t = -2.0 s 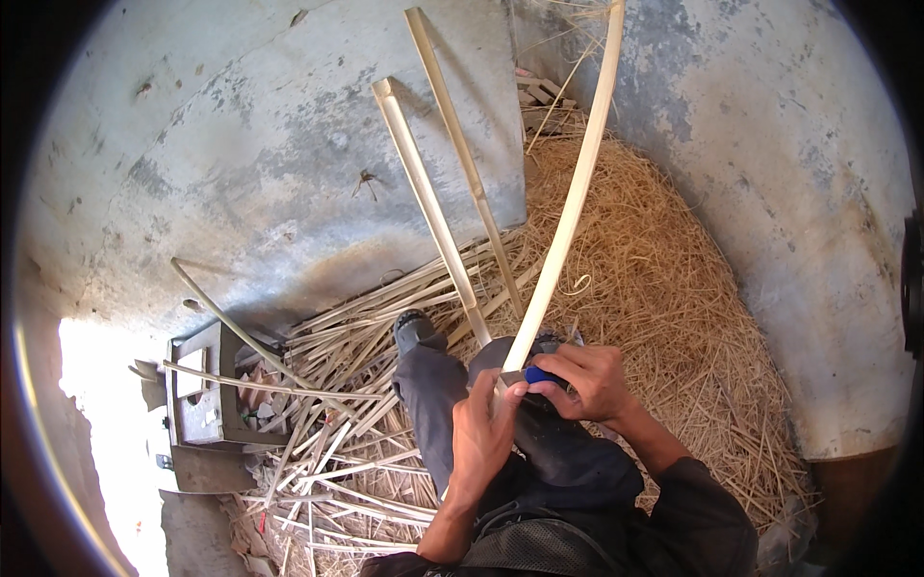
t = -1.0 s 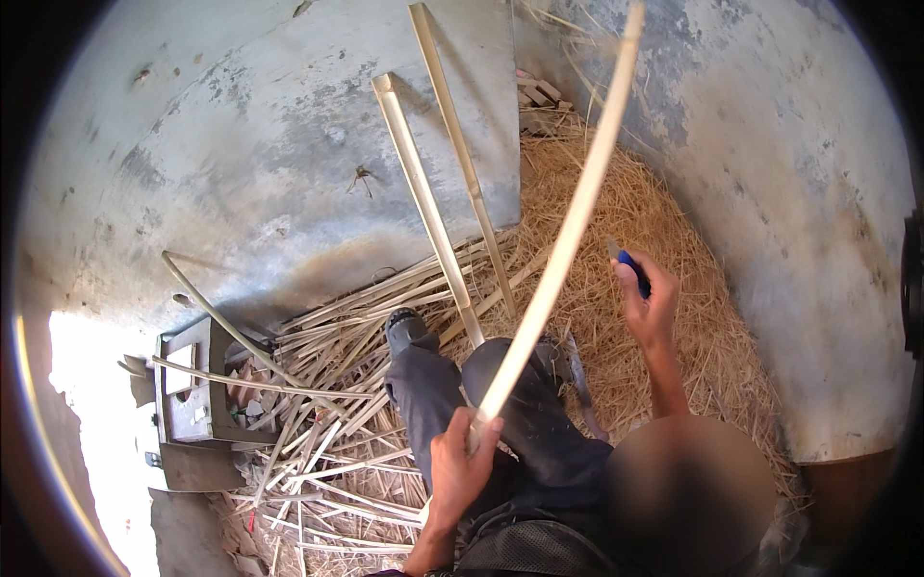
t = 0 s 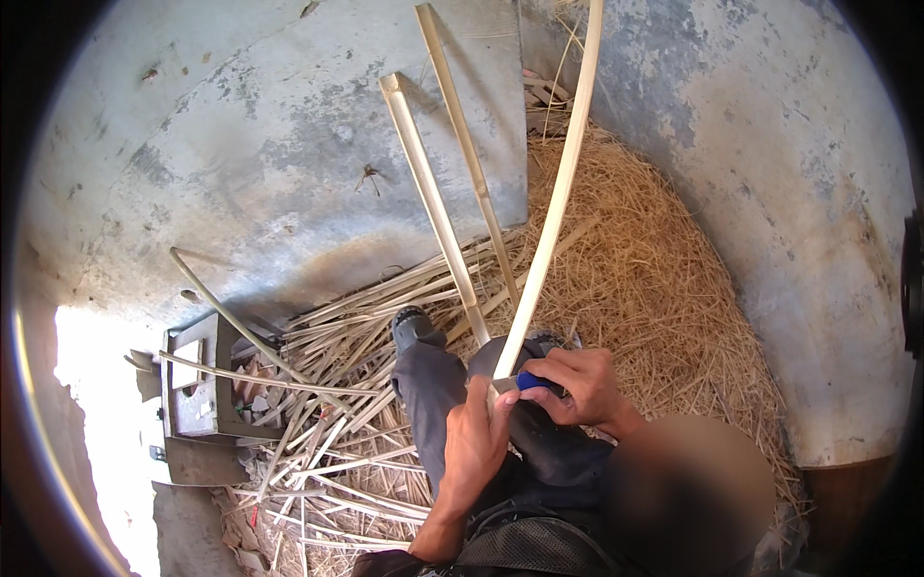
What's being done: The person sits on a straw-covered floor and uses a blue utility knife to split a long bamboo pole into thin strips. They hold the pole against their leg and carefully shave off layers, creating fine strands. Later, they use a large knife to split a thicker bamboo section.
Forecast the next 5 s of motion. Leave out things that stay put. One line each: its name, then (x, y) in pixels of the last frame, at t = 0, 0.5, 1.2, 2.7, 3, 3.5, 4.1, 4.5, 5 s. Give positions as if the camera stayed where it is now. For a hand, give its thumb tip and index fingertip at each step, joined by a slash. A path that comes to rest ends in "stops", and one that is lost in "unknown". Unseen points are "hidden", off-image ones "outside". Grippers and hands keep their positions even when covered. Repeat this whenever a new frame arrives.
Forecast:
long split bamboo strip: (554, 216) (568, 235) (568, 267) (569, 221) (559, 220) (562, 217) (558, 217) (554, 216) (538, 218)
blue utility knife: (531, 381) (567, 326) (603, 267) (537, 377) (532, 373) (533, 374) (529, 376) (527, 377) (520, 383)
left hand: (514, 389)/(497, 390) (511, 408)/(495, 411) (497, 441)/(480, 444) (525, 380)/(497, 381) (517, 377)/(493, 381) (514, 382)/(494, 388) (502, 388)/(494, 402) (501, 391)/(494, 406) (495, 395)/(489, 414)
right hand: (521, 394)/(532, 369) (554, 337)/(565, 319) (590, 271)/(594, 261) (525, 387)/(533, 364) (521, 384)/(530, 360) (521, 383)/(532, 362) (521, 384)/(531, 364) (519, 386)/(528, 365) (510, 392)/(520, 367)

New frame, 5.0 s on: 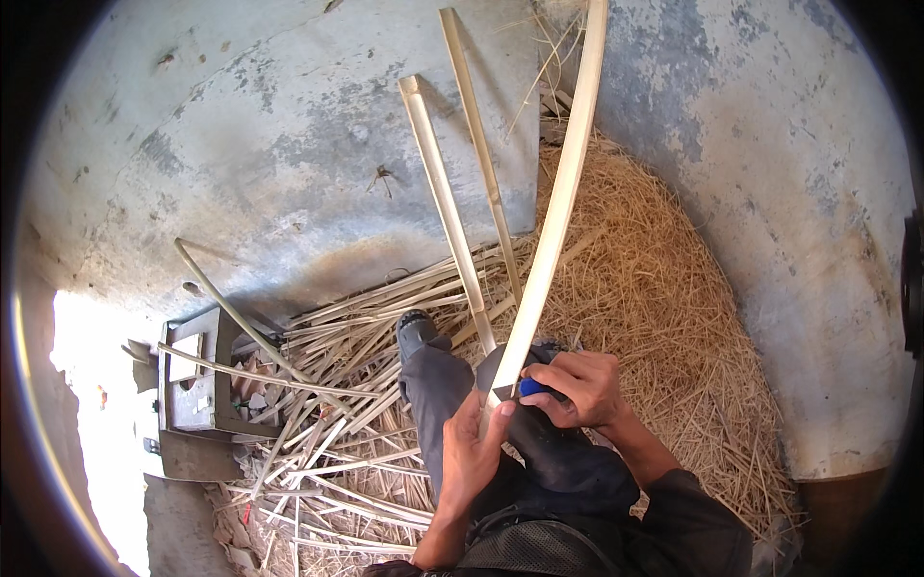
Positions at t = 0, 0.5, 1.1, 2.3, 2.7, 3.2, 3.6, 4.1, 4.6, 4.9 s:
long split bamboo strip: (556, 226) (546, 231) (578, 266) (569, 274) (567, 301) (559, 297) (563, 299) (548, 292) (507, 277) (447, 249)
blue utility knife: (533, 388) (536, 369) (605, 295) (584, 303) (629, 234) (629, 199) (651, 196) (635, 192) (630, 202) (649, 226)
left hand: (507, 399)/(500, 419) (504, 415)/(500, 429) (500, 426)/(489, 405) (510, 406)/(500, 407) (501, 435)/(491, 436) (497, 425)/(487, 424) (483, 429)/(472, 417) (464, 429)/(452, 417) (439, 411)/(425, 400) (405, 393)/(388, 383)
right hand: (523, 396)/(533, 372) (541, 360)/(552, 339) (589, 299)/(600, 287) (578, 304)/(588, 292) (615, 235)/(618, 232) (621, 195)/(620, 201) (643, 190)/(639, 194) (633, 186)/(622, 194) (620, 202)/(615, 205) (636, 201)/(621, 202)

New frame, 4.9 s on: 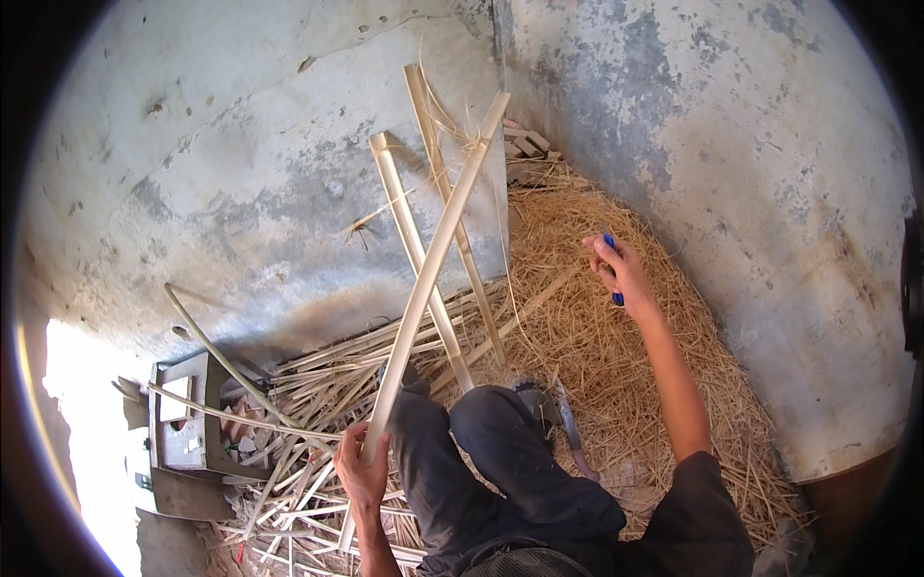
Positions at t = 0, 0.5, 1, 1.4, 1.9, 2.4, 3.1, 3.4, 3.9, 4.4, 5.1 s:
long split bamboo strip: (419, 300) (491, 304) (493, 324) (498, 342) (493, 363) (463, 329) (585, 291) (579, 293) (551, 271) stops
blue utility knife: (612, 264) (608, 206) (616, 207) (613, 220) (626, 242) (668, 235) (589, 349) (593, 335) (532, 414) (529, 409) (533, 399)
left hand: (386, 435)/(369, 427) (405, 455)/(388, 448) (406, 466)/(389, 455) (410, 470)/(393, 458) (384, 486)/(372, 473) (395, 469)/(386, 457) (523, 422)/(502, 397) (515, 437)/(489, 429) (532, 428)/(497, 414) (523, 417)/(494, 413) (506, 414)/(489, 430)
right hand: (597, 242)/(584, 244) (585, 188)/(579, 185) (593, 206)/(596, 216) (601, 230)/(607, 242) (618, 264)/(614, 269) (651, 244)/(663, 238) (549, 360)/(550, 343) (560, 349)/(561, 337) (522, 427)/(530, 403) (521, 420)/(529, 398) (520, 411)/(533, 388)

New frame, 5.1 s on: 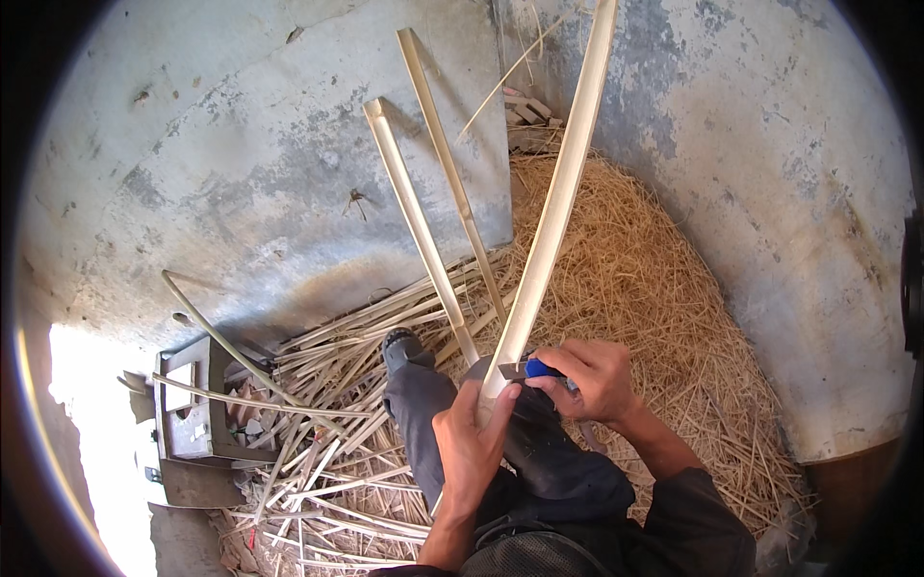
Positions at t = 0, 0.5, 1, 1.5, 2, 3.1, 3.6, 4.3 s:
long split bamboo strip: (550, 231) (543, 243) (533, 260) (542, 306) (498, 296) (546, 242) (549, 238) (550, 264)
blue utility knife: (540, 369) (542, 353) (547, 329) (606, 221) (637, 250) (530, 389) (531, 385) (567, 311)
left hand: (512, 386)/(494, 403) (501, 400)/(484, 422) (491, 424)/(471, 447) (484, 470)/(465, 484) (468, 460)/(453, 475) (531, 395)/(515, 390) (523, 392)/(504, 392) (503, 425)/(493, 436)
right hand: (527, 383)/(540, 358) (531, 366)/(543, 345) (533, 342)/(545, 324) (592, 214)/(594, 211) (627, 243)/(636, 246) (523, 402)/(528, 378) (522, 396)/(532, 371) (552, 320)/(566, 303)

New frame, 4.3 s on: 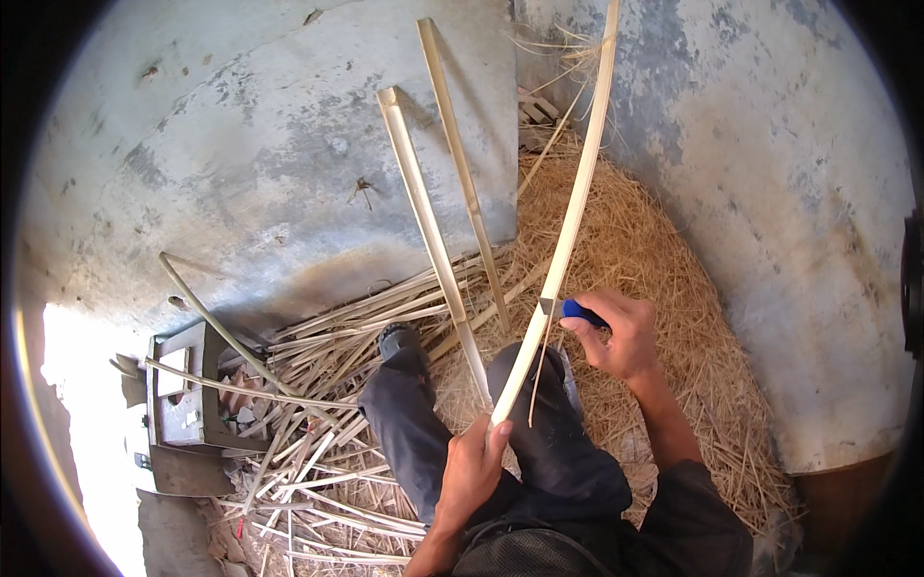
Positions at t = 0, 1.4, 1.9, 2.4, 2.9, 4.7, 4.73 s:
long split bamboo strip: (560, 263) (558, 302) (542, 235) (569, 234) (558, 230) stops
blue utility knife: (577, 310) (643, 222) (547, 373) (536, 387) (536, 378) (558, 327) (559, 325)
left hand: (507, 423)/(495, 434) (472, 462)/(450, 471) (506, 399)/(475, 413) (526, 395)/(507, 399) (517, 393)/(499, 396) (505, 390)/(487, 361) (510, 384)/(495, 360)
right hand: (563, 319)/(576, 302) (649, 195)/(628, 207) (529, 382)/(539, 359) (521, 400)/(530, 375) (522, 390)/(534, 365) (543, 336)/(558, 315) (543, 335)/(558, 314)

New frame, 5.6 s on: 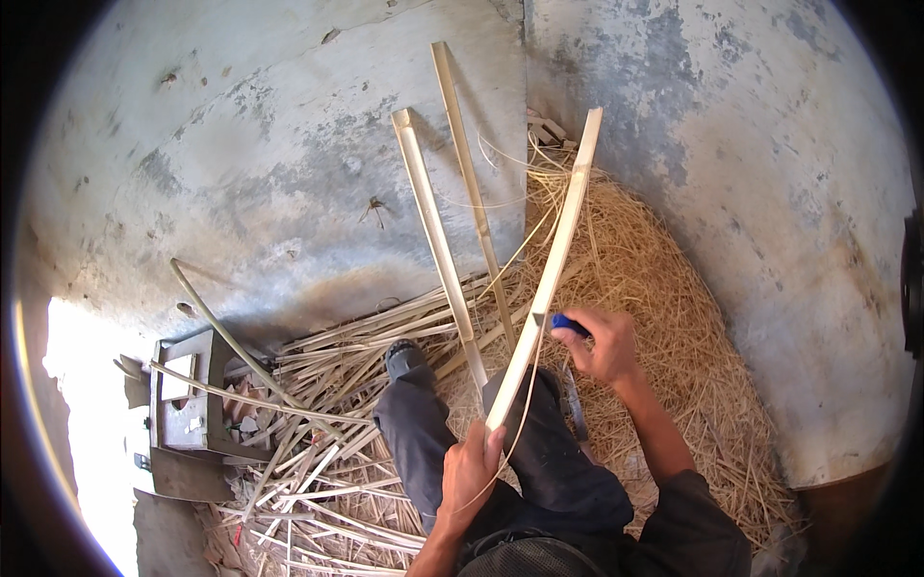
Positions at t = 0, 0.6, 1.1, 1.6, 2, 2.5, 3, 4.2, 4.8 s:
long split bamboo strip: (540, 307) (533, 351) (547, 344) (551, 315) (561, 280) (576, 273) (585, 298) (580, 276) (579, 294)
blue utility knife: (564, 323) (587, 262) (606, 261) (584, 327) (567, 355) (581, 357) (587, 340) (562, 366) (597, 325)
left hand: (500, 431)/(485, 441) (490, 470)/(483, 476) (496, 461)/(484, 467) (515, 428)/(499, 426) (520, 412)/(502, 412) (520, 410)/(521, 410) (492, 410)/(516, 414) (508, 421)/(501, 399) (504, 433)/(499, 412)
right hand: (553, 331)/(563, 317) (574, 264)/(579, 263) (612, 235)/(600, 244) (586, 309)/(571, 318) (559, 362)/(554, 353) (595, 345)/(561, 348) (562, 337)/(545, 331) (548, 378)/(561, 358) (580, 331)/(591, 317)

